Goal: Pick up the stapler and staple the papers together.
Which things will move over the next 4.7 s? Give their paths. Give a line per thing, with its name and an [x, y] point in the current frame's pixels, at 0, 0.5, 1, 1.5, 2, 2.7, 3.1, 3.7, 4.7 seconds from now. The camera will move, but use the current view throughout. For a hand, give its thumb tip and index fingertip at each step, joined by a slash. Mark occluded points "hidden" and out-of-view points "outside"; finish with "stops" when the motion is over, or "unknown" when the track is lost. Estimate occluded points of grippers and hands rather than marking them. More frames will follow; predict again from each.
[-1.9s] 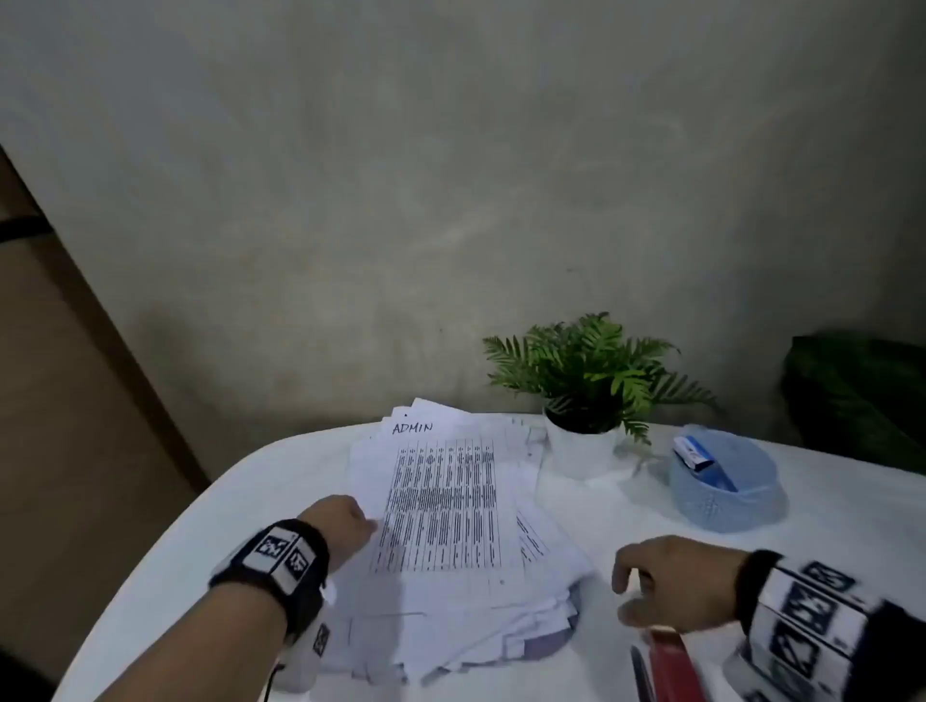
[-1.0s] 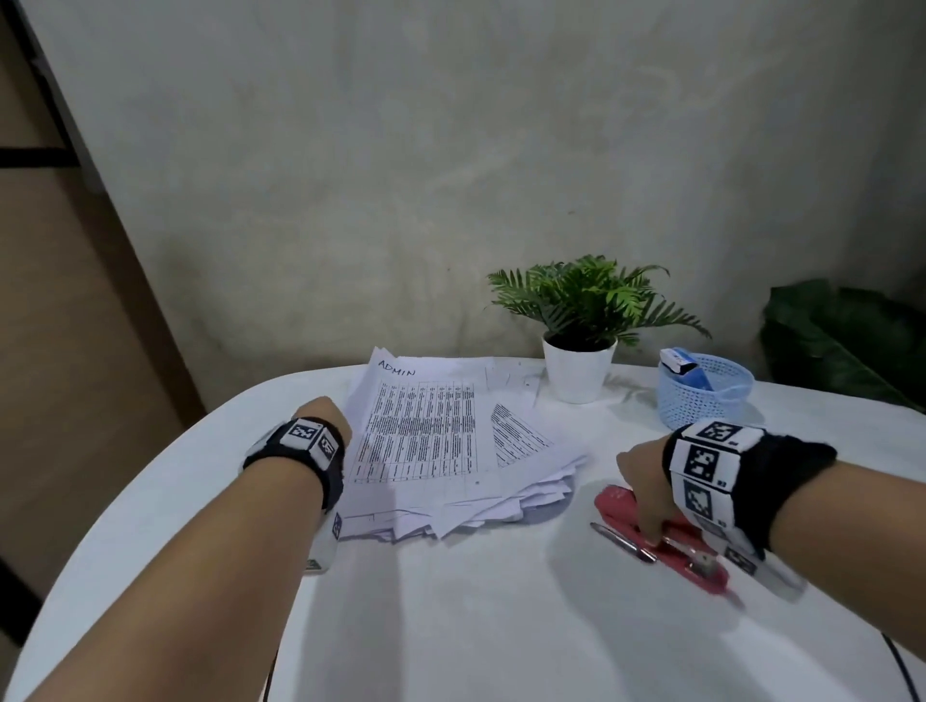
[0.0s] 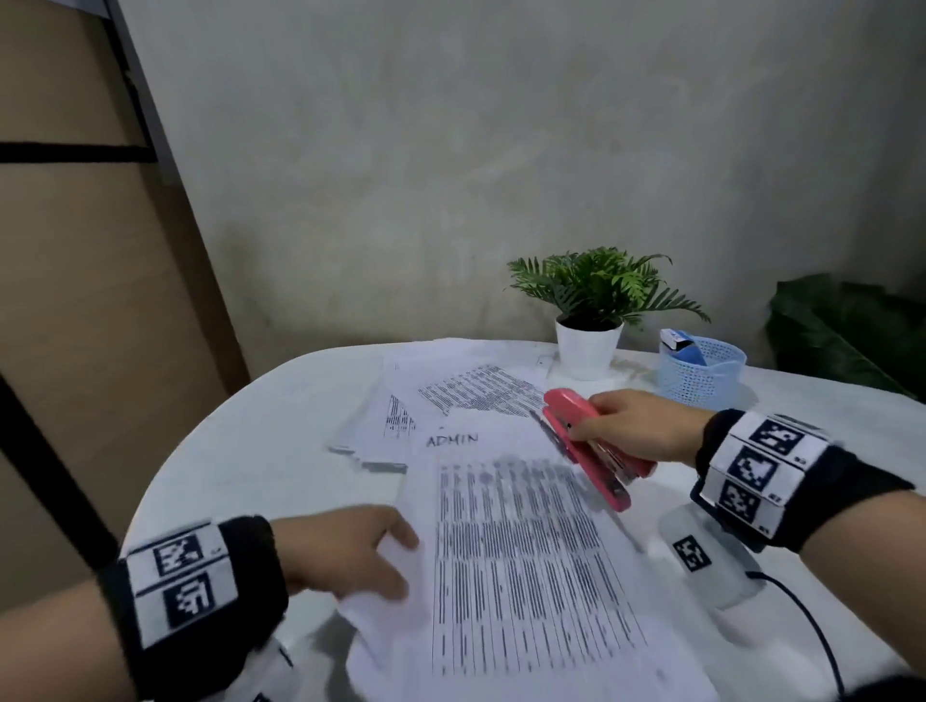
red stapler: [590, 449] [599, 515] [573, 529] [563, 536] [553, 498] [542, 500] [546, 499] [552, 501] [500, 547]
set of printed sheets marked ADMIN: [521, 550] [544, 603] [562, 645] [568, 663] [560, 650] [565, 661] [561, 658] [562, 658] [563, 675]
left hand: [411, 599]/[421, 551] [489, 501]/[492, 469] [504, 572]/[501, 502] [514, 604]/[507, 501] [513, 607]/[509, 505] [513, 608]/[509, 504] [514, 608]/[510, 504] [480, 596]/[490, 501] [449, 629]/[451, 518]
right hand: [566, 428]/[573, 439] [570, 502]/[587, 490] [539, 496]/[556, 474] [525, 493]/[542, 483] [535, 494]/[541, 471] [515, 486]/[533, 465] [514, 480]/[536, 464] [521, 484]/[544, 475] [470, 510]/[486, 495]

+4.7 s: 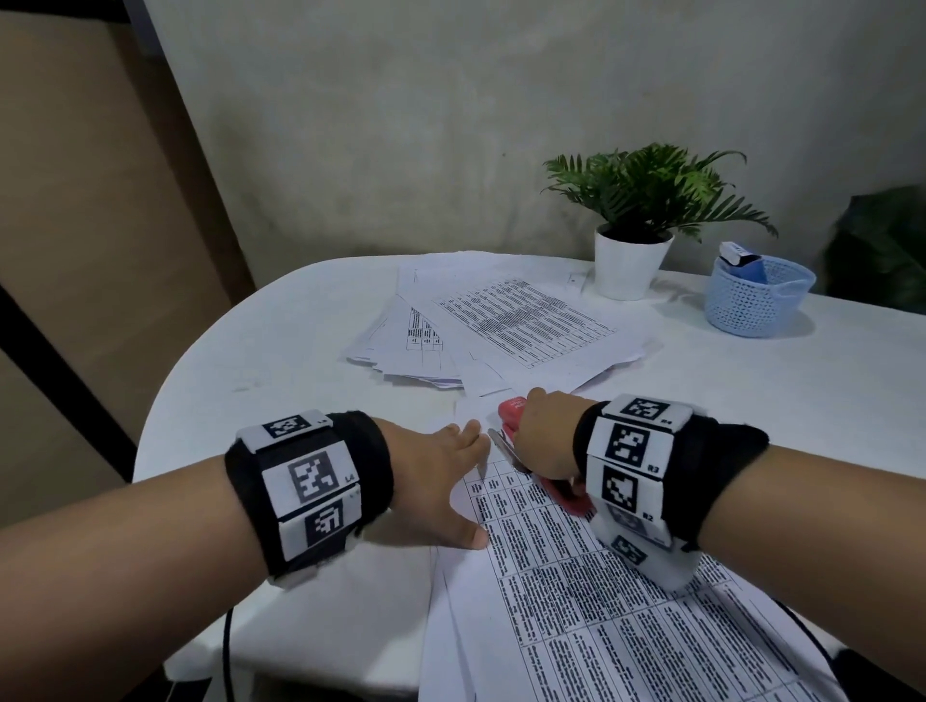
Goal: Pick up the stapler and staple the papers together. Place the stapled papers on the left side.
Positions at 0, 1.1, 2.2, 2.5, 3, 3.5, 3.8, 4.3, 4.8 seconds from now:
red stapler: [541, 463] [519, 425] [603, 445] [601, 443] [608, 410] [577, 425] [581, 429] stops
set of printed sheets marked ADMIN: [600, 586] [592, 570] [609, 597] [626, 600] [376, 415] [288, 349] [275, 358] stops
left hand: [486, 540]/[484, 433] [485, 542]/[484, 435] [489, 426]/[434, 413] [488, 531]/[495, 495] [260, 351]/[265, 359] [205, 309]/[186, 300] [401, 300]/[376, 303] [465, 337]/[434, 331] [458, 302]/[437, 297]
right hand: [509, 425]/[523, 411] [499, 418]/[513, 396] [568, 417]/[589, 398] [566, 417]/[590, 393] [568, 385]/[593, 370] [543, 404]/[568, 387] [548, 407]/[570, 394] stops

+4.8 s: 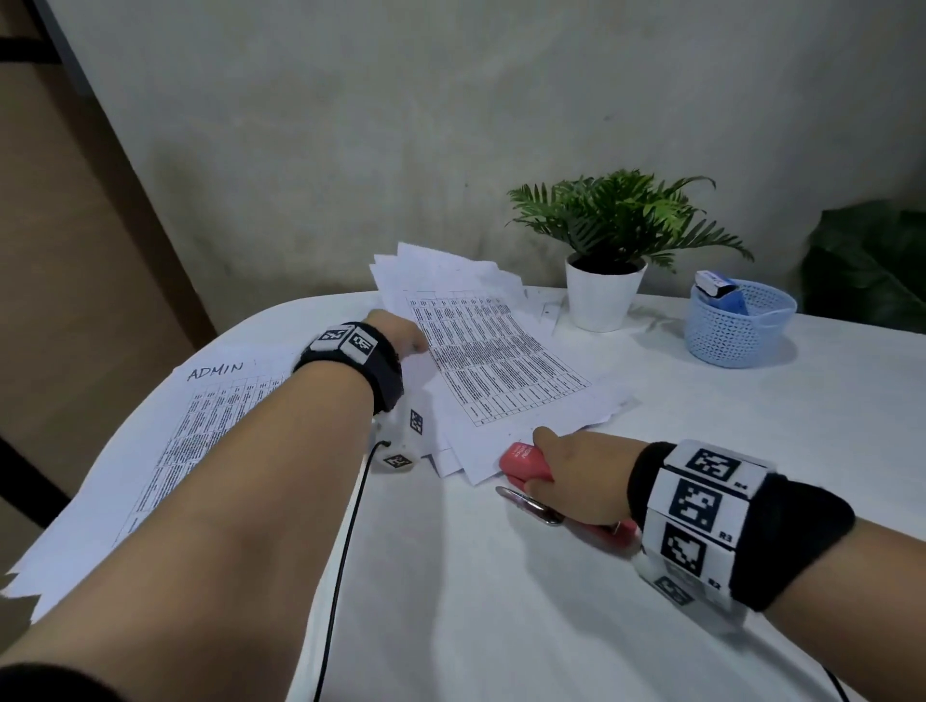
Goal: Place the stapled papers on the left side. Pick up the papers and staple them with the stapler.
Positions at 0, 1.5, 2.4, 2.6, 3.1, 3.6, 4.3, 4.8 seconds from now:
red stapler: [564, 501] [567, 492] [534, 490] [534, 468] [520, 462] [506, 456] [532, 463] [558, 505]
set of printed sheets: [489, 355] [554, 609] [576, 654] [588, 664] [588, 666] [586, 660] [583, 658] [591, 676]
left hand: [424, 348]/[403, 341] [471, 506]/[463, 441] [488, 555]/[476, 476] [488, 560]/[476, 477] [488, 560]/[478, 477] [488, 559]/[477, 478] [490, 561]/[480, 478] [412, 569]/[410, 511]
right hand: [526, 477]/[546, 463] [529, 467]/[548, 437] [499, 463]/[514, 448] [509, 463]/[517, 437] [500, 459]/[509, 432] [483, 450]/[498, 430] [479, 439]/[514, 432] [511, 492]/[533, 465]

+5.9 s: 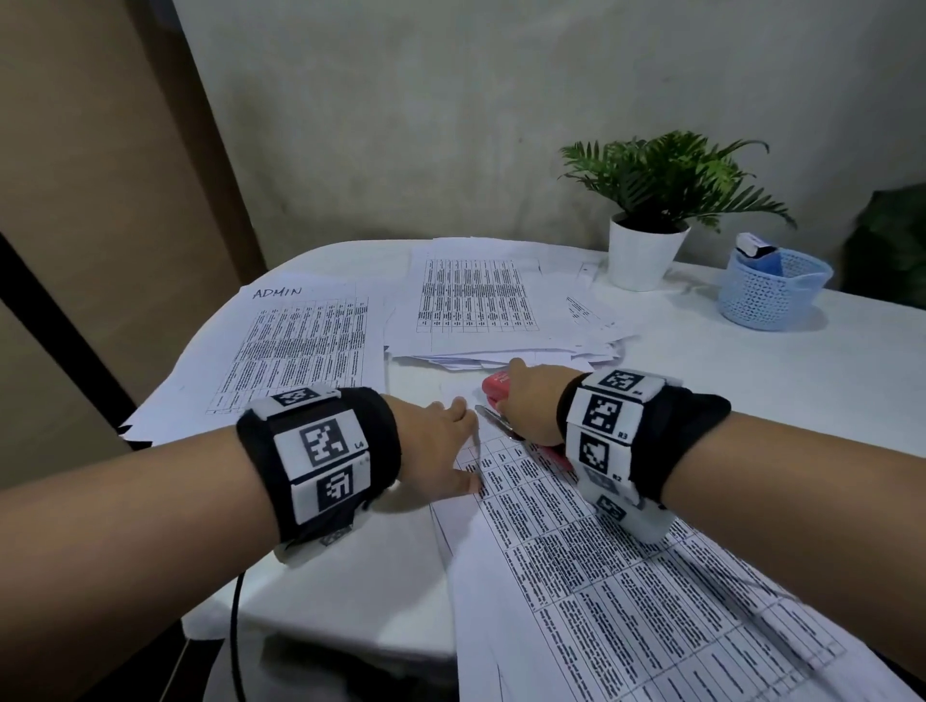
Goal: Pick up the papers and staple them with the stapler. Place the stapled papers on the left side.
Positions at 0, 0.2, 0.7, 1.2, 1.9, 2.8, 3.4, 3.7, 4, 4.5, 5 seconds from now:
red stapler: [524, 426] [523, 400] [514, 405] [510, 407] [502, 403] [595, 417] [608, 401] [611, 413] [601, 414] [595, 414] [591, 413]
set of printed sheets: [615, 553] [612, 551] [594, 539] [590, 534] [591, 531] [621, 542] [493, 507] [285, 322] [271, 314] [283, 334] [283, 334]
left hand: [482, 481]/[474, 410] [480, 479]/[472, 406] [479, 482]/[471, 409] [478, 482]/[470, 410] [479, 480]/[469, 409] [482, 378]/[463, 419] [407, 403]/[404, 386] [196, 255]/[205, 246] [192, 265]/[172, 250] [438, 295]/[406, 312] [449, 331]/[419, 319]
right hand: [495, 397]/[509, 383] [501, 394]/[508, 371] [493, 395]/[507, 368] [492, 394]/[506, 378] [472, 372]/[489, 367] [550, 388]/[576, 373] [563, 373]/[595, 363] [564, 388]/[593, 377] [554, 390]/[584, 378] [552, 388]/[573, 382] [554, 383]/[572, 381]

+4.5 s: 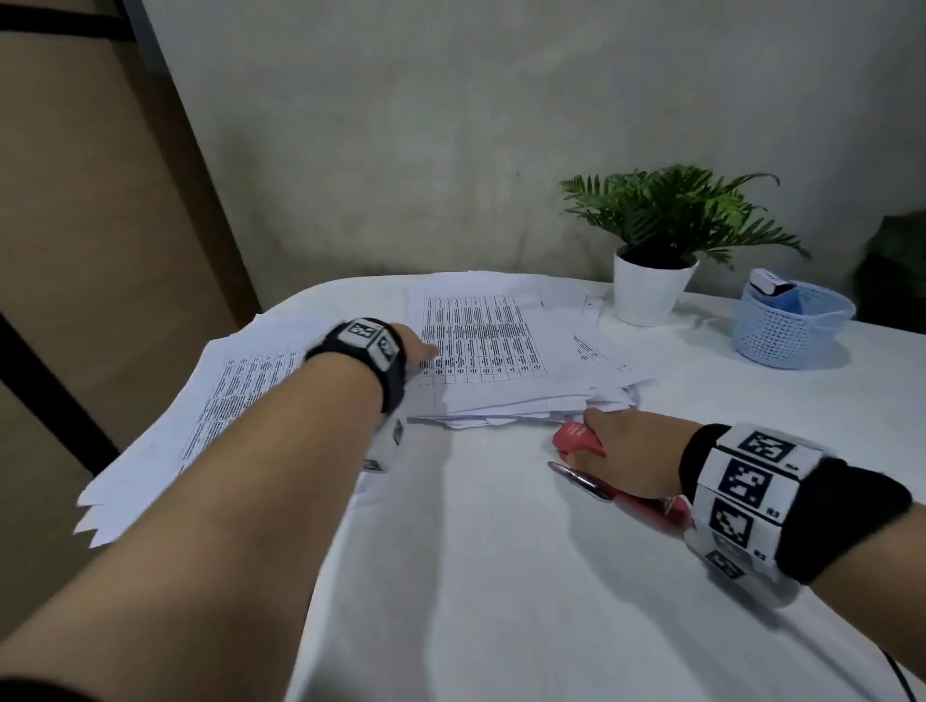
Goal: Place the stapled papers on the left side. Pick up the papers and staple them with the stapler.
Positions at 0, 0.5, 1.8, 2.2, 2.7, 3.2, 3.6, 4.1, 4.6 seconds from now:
red stapler: [615, 478] [610, 476] [622, 436] [614, 458] [606, 489] [594, 492] [583, 465] [576, 464] [571, 460]
set of printed sheets: [482, 337] [487, 332] [601, 605] [571, 592] [570, 641] [569, 647] [566, 640] stops
left hand: [438, 342]/[405, 359] [451, 379]/[419, 366] [499, 627]/[501, 584] [533, 496]/[523, 434] [543, 554]/[529, 463] stops
right hand: [567, 450]/[588, 439] [569, 444]/[587, 439] [575, 404]/[605, 399] [579, 430]/[603, 409] [578, 446]/[583, 440] [568, 460]/[571, 442] [558, 447]/[571, 425] [548, 445]/[564, 426] [539, 433]/[560, 420]

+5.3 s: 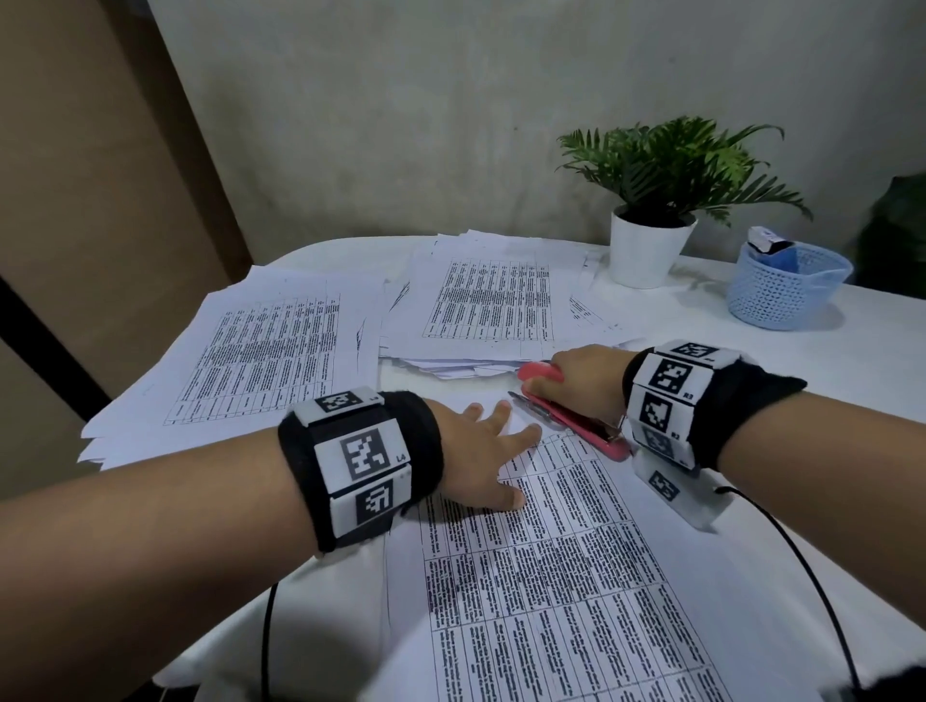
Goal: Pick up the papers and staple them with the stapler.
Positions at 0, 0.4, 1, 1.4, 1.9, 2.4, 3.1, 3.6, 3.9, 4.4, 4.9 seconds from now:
red stapler: [570, 412] [581, 418] [537, 455] [554, 469] [528, 440] [518, 439] [526, 444] [520, 443] [525, 432] [581, 427] [578, 429]
set of printed sheets: [541, 572] [545, 566] [575, 600] [576, 606] [578, 606] [574, 601] [573, 602] [576, 602] [576, 600] [577, 585] [580, 606]
left hand: [526, 499]/[538, 428] [495, 479]/[509, 411] [475, 524]/[436, 470] [469, 534]/[467, 430] [467, 542]/[469, 435] [468, 542]/[468, 436] [468, 542]/[467, 435] [466, 541]/[469, 439] [467, 540]/[471, 438] [461, 429]/[401, 422] [474, 602]/[441, 620]
right hand: [522, 379]/[561, 397] [539, 393]/[565, 381] [497, 425]/[520, 403] [515, 432]/[534, 421] [498, 432]/[505, 394] [489, 427]/[506, 397] [480, 406]/[505, 391] [481, 412]/[497, 396] [474, 397]/[511, 410] [534, 396]/[559, 381] [537, 399]/[562, 385]

